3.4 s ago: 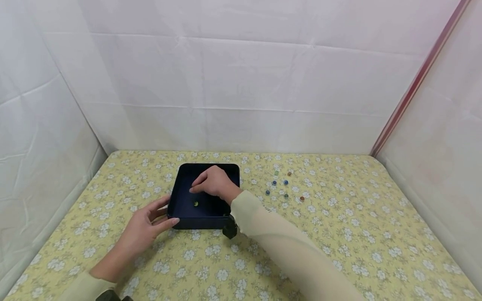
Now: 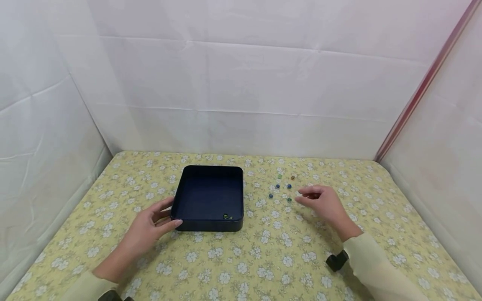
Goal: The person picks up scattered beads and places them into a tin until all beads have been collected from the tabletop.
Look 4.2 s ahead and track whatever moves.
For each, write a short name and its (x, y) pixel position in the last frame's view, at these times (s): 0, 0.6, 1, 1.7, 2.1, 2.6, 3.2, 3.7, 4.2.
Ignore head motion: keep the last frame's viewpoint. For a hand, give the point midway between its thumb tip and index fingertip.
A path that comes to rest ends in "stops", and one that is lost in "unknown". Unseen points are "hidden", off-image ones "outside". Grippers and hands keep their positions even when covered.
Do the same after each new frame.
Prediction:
red glass bead: hidden hidden hidden (305, 201) (305, 202) (304, 202) (302, 200) (296, 196) (287, 193)
right hand: (289, 194) (294, 196) (295, 197) (296, 201) (296, 202) (295, 202) (293, 200) (287, 196) (279, 193)

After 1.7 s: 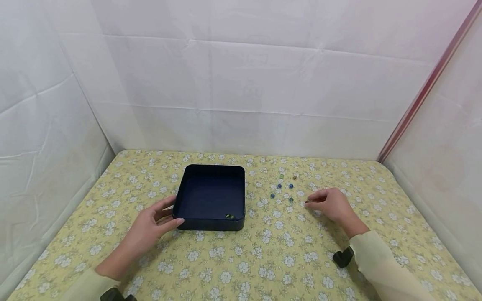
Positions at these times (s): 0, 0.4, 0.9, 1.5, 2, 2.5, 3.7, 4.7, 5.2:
red glass bead: (307, 201) (307, 202) (306, 202) (303, 200) (298, 196) (289, 193) (256, 185) (235, 181) (227, 181)
right hand: (298, 201) (297, 202) (297, 202) (295, 200) (289, 196) (281, 192) (251, 185) (231, 182) (223, 182)

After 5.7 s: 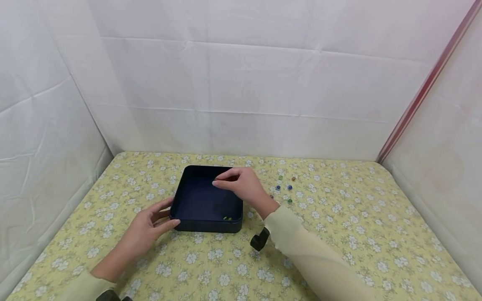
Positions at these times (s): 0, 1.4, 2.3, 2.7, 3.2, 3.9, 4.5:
red glass bead: (215, 180) (194, 181) (195, 187) (196, 190) (198, 192) (199, 216) hidden
right hand: (212, 182) (191, 182) (192, 187) (193, 189) (194, 192) (196, 186) (208, 176)

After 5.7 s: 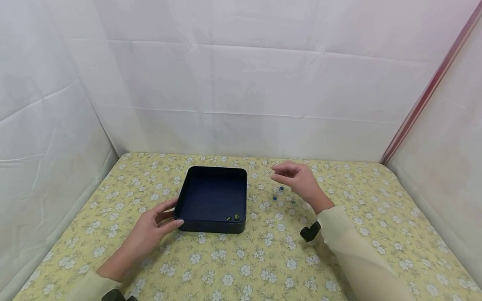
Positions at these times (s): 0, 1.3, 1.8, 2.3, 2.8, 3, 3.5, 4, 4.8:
right hand: (266, 173) (290, 171) (289, 177) stops

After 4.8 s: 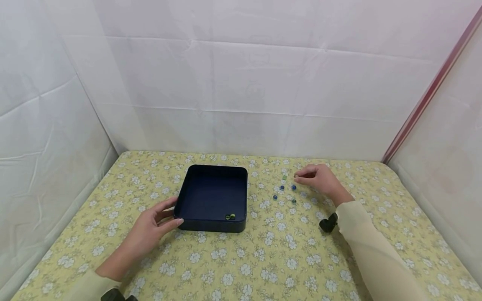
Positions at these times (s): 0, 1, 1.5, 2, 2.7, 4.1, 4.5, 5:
amber glass bead: (295, 176) (286, 179) (280, 180) (272, 181) (257, 181) (226, 177) (217, 178) (207, 177)
right hand: (287, 177) (278, 180) (273, 181) (265, 182) (251, 182) (223, 178) (214, 179) (204, 179)

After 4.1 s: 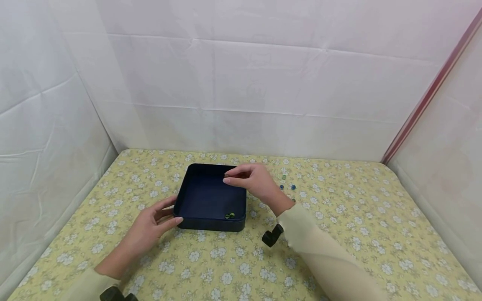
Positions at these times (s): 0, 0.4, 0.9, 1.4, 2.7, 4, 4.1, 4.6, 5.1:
amber glass bead: (226, 176) (217, 177) (208, 176) (202, 178) (196, 183) (199, 191) (199, 191) (208, 211) (208, 211)
right hand: (222, 177) (213, 178) (204, 177) (198, 180) (193, 184) (195, 191) (195, 190) (194, 187) (197, 185)

